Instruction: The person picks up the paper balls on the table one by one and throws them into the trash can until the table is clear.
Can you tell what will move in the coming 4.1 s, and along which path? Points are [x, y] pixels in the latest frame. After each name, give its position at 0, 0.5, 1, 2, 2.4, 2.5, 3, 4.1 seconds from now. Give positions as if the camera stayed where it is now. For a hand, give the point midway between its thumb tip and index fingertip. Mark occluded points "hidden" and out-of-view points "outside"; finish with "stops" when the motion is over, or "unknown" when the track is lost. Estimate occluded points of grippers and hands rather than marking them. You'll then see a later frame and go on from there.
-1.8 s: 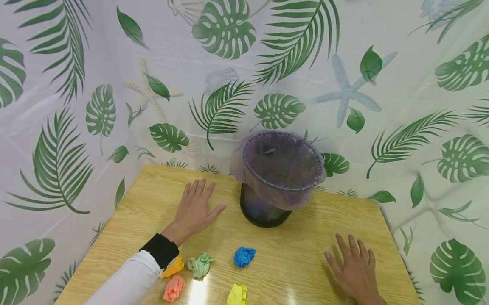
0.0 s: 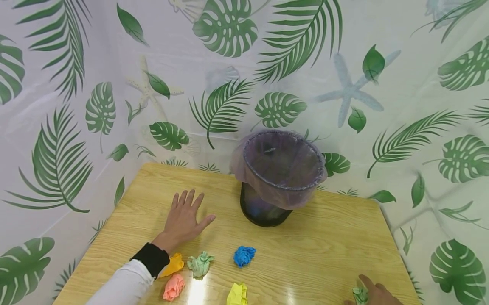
light green paper ball: hidden hidden [357, 286] [339, 200] [321, 178] [319, 174] [305, 166] hidden

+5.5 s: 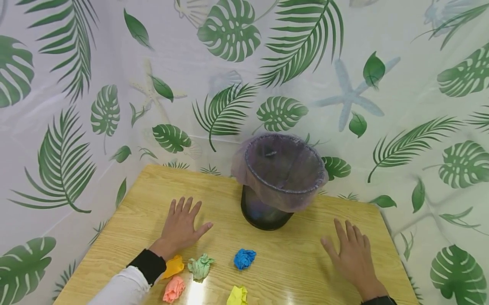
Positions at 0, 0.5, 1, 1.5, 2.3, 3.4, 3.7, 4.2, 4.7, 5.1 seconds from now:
light green paper ball: [200, 266] [200, 266] [203, 267] [205, 265] [230, 208] [277, 165] [281, 168] hidden hidden hidden
right hand: [329, 222] [329, 228] [329, 231] stops

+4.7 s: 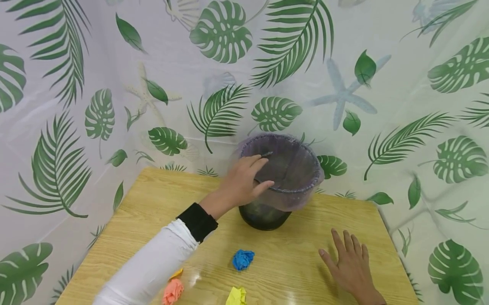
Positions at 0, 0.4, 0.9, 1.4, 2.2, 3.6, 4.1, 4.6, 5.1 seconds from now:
orange paper ball: [177, 274] [177, 274] [177, 274] [177, 274] [175, 266] [207, 212] [229, 180] [251, 165] [271, 164]
left hand: [275, 170] [259, 176] [239, 187] [216, 208] [192, 250] [223, 207] [244, 178] [265, 164] [282, 164]

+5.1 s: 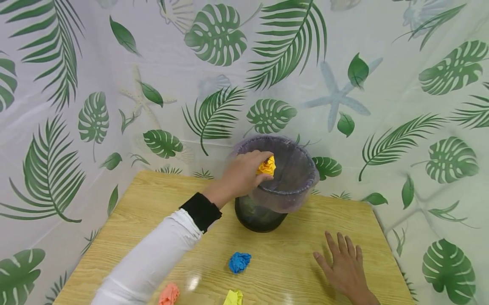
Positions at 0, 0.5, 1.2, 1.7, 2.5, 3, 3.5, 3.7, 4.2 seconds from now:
orange paper ball: [267, 166] [272, 175] [280, 187] stops
coral pink paper ball: [169, 295] [169, 295] [169, 295] [169, 295] [169, 295] [169, 295] [169, 295] [176, 295] [179, 292]
left hand: [278, 166] [282, 170] [268, 171] [248, 181] [226, 221] [214, 254] [198, 281] [198, 288] [196, 288]

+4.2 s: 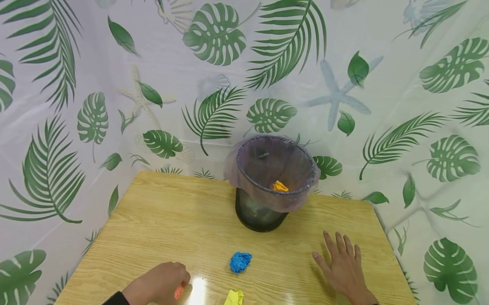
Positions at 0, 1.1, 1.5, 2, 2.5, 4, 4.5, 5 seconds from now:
coral pink paper ball: [179, 292] [218, 217] [233, 197] [251, 175] [265, 167] hidden hidden hidden
left hand: [196, 288] [235, 213] [249, 194] [266, 174] [278, 167] [278, 176] [263, 182] [251, 200]

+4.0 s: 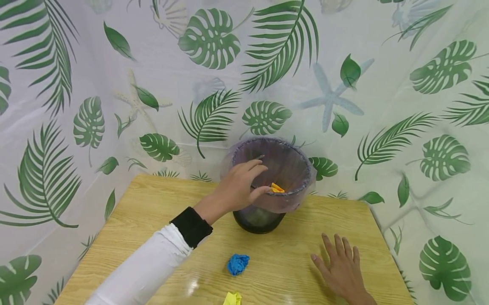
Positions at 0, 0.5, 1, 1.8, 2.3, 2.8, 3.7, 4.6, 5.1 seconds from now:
blue paper ball: [238, 264] [238, 264] [238, 264] [238, 264] [242, 265] [242, 266] [247, 225] [263, 184] [265, 173]
left hand: [274, 177] [259, 183] [247, 201] [251, 243] [255, 258] [250, 260] [257, 221] [272, 185] [274, 173]

